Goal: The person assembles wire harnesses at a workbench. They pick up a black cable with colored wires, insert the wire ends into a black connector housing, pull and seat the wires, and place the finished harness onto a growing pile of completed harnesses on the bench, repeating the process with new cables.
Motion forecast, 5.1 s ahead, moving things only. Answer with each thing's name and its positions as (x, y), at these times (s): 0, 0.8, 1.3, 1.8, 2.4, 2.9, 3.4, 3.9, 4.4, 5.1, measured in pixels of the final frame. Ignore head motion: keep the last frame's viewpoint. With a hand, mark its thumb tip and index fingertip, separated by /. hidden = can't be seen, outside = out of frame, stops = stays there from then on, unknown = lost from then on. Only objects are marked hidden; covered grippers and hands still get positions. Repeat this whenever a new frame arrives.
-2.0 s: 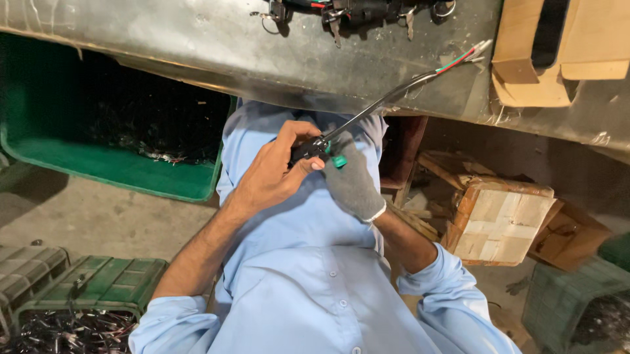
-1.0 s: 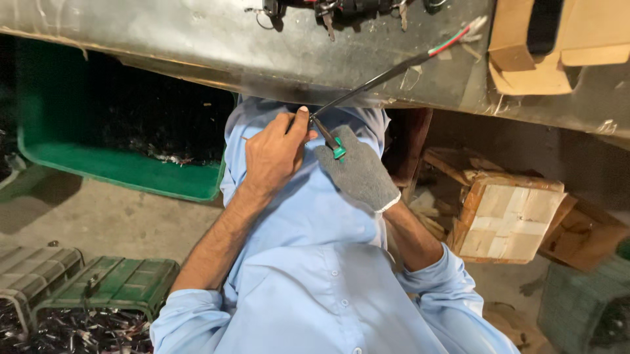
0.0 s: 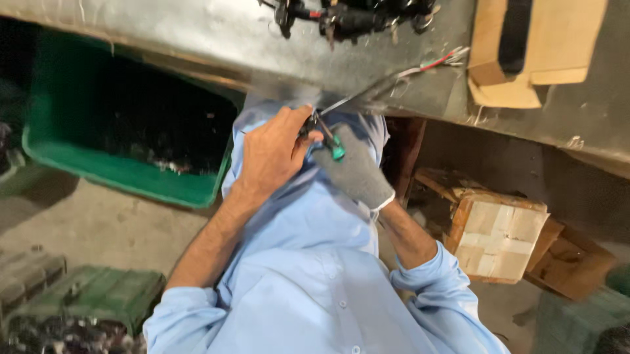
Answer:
green-handled needle-nose pliers: (334, 144) (358, 65) (366, 67) stops
black ignition switch wire harness: hidden hidden outside (424, 9) (329, 104) (312, 99) (267, 90) (402, 106) (402, 90) (373, 74)
left hand: (320, 134)/(306, 111) outside outside (353, 121)/(342, 55) (316, 142)/(319, 104) (277, 75)/(259, 71) (187, 54)/(167, 30) (313, 141)/(307, 127) (318, 144)/(322, 128) (309, 124)/(314, 109)
right hand: (317, 155)/(327, 138) (335, 77)/(359, 44) (387, 49)/(399, 0) (411, 33)/(393, 24) (346, 118)/(344, 98) (349, 122)/(350, 116) (327, 130)/(324, 110) (330, 134)/(325, 120) (324, 142)/(331, 130) (339, 124)/(351, 100)

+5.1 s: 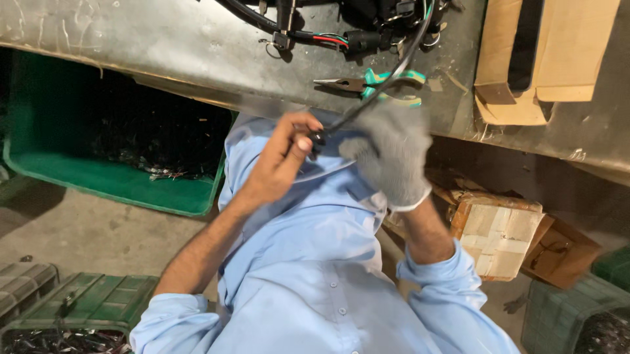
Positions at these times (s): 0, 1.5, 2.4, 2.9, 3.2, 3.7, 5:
green-handled needle-nose pliers: (368, 87) (329, 169) (330, 161) (327, 160) (371, 85) (367, 82) (378, 82)
black ignition switch wire harness: (378, 92) (357, 108) (362, 103) (252, 129) (129, 149) hidden hidden
black ignition switch wire harness: hidden hidden hidden hidden hidden outside (313, 150)
left hand: (311, 144)/(316, 128) (311, 163)/(300, 140) (309, 158)/(308, 146) (266, 151)/(247, 135) (211, 128)/(160, 111) outside (306, 147)/(284, 125)
right hand: (343, 145)/(356, 120) (317, 177)/(333, 167) (318, 166)/(325, 149) (314, 166)/(322, 144) (345, 99)/(368, 66) (346, 91)/(372, 58) (341, 154)/(336, 143)

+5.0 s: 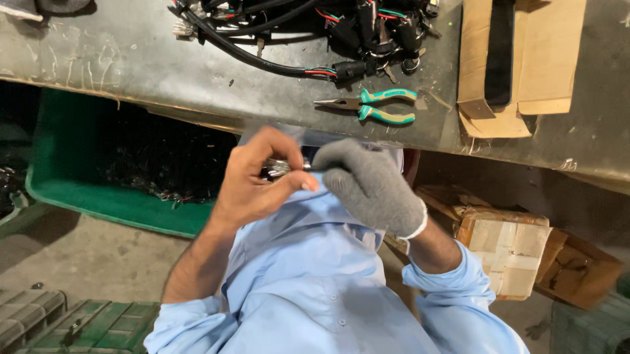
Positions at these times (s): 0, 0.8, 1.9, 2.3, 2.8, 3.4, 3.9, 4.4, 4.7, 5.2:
green-handled needle-nose pliers: (366, 105) (366, 105) (366, 105) (366, 105) (362, 174) (335, 187) (342, 178) (334, 181) (331, 177) (331, 176)
black ignition switch wire harness: (308, 168) (357, 104) (389, 140) (383, 123) (388, 135) (380, 143) (377, 145) (368, 126) (369, 124) (369, 137)
left hand: (301, 165)/(280, 146) (314, 177)/(307, 148) (325, 182)/(328, 167) (315, 163)/(317, 149) (319, 190)/(313, 161) (321, 194)/(316, 174) (314, 188)/(316, 172) (319, 173)/(310, 152) (315, 168)/(308, 148) (314, 170)/(313, 157)
right hand: (335, 171)/(329, 162) (331, 161)/(327, 158) (327, 180)/(334, 167) (337, 165)/(343, 146) (344, 167)/(349, 153) (326, 190)/(331, 173) (338, 183)/(335, 166) (322, 188)/(335, 178) (320, 186)/(332, 170) (317, 183)/(324, 166)

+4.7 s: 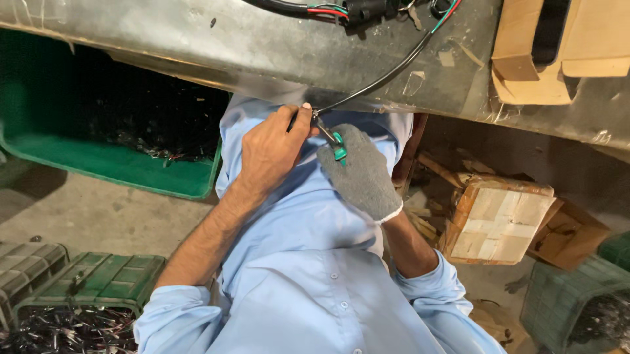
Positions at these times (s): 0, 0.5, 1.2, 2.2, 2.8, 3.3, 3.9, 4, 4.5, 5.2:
green-handled needle-nose pliers: (334, 142) (333, 139) (372, 55) (381, 64) (381, 64) (381, 64) (381, 64) (381, 64) (381, 64) (386, 129)
black ignition switch wire harness: (382, 79) (382, 96) hidden hidden hidden hidden hidden hidden hidden hidden
black ignition switch wire harness: (270, 5) (270, 5) (270, 5) (310, 145) (266, 108) (386, 119) (388, 92) (387, 89) (400, 94) (366, 65)
left hand: (315, 130)/(309, 107) (315, 134)/(314, 118) (197, 96)/(135, 79) (293, 150)/(269, 125) (185, 104)/(156, 62) (312, 149)/(310, 142) (318, 141)/(320, 127) (320, 143)/(319, 129) (327, 150)/(330, 129) (316, 129)/(300, 87)
right hand: (320, 151)/(335, 134) (317, 147)/(326, 128) (346, 66)/(379, 34) (337, 159)/(338, 135) (335, 143)/(329, 122) (322, 150)/(323, 132) (323, 143)/(329, 131) (326, 141)/(331, 131) (331, 142)/(337, 135) (355, 116)/(385, 103)

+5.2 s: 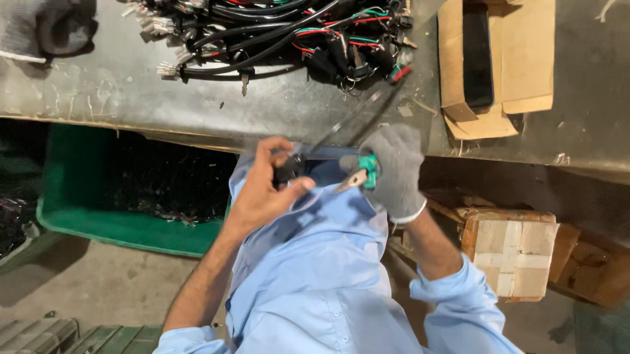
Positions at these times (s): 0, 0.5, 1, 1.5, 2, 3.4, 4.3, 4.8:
green-handled needle-nose pliers: (364, 173) (356, 179) (329, 186) (329, 190) (326, 200) (323, 193) (337, 115) (336, 116)
black ignition switch wire harness: (340, 125) (360, 152) (359, 157) (351, 161) (341, 143) (341, 141) hidden hidden
left hand: (306, 179)/(290, 147) (309, 203)/(303, 181) (311, 209)/(302, 188) (305, 207)/(299, 187) (308, 197)/(292, 174) (309, 185)/(291, 165) unknown
right hand: (338, 165)/(360, 152) (329, 178)/(325, 181) (329, 194)/(321, 173) (324, 196)/(319, 179) (315, 211)/(327, 196) (309, 201)/(318, 188) (320, 126)/(337, 97) (319, 125)/(338, 97)

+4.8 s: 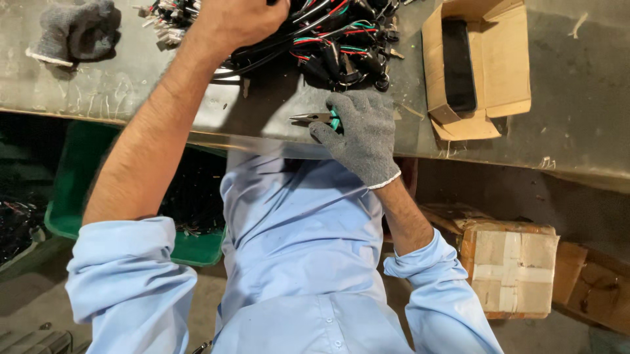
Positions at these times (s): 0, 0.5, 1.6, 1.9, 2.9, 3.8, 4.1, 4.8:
green-handled needle-nose pliers: (330, 119) (336, 120) (336, 120) (336, 120) (336, 120) (338, 186) (315, 186) (321, 194)
black ignition switch wire harness: hidden (278, 117) (257, 188) (350, 132) (362, 144) (339, 138) (340, 145) (331, 140)
right hand: (315, 128)/(331, 103) (354, 122)/(384, 81) (315, 205)/(311, 191) (320, 184)/(317, 183) (326, 191)/(330, 182) (320, 186)/(326, 180) (313, 193)/(310, 171) (312, 204)/(324, 191)

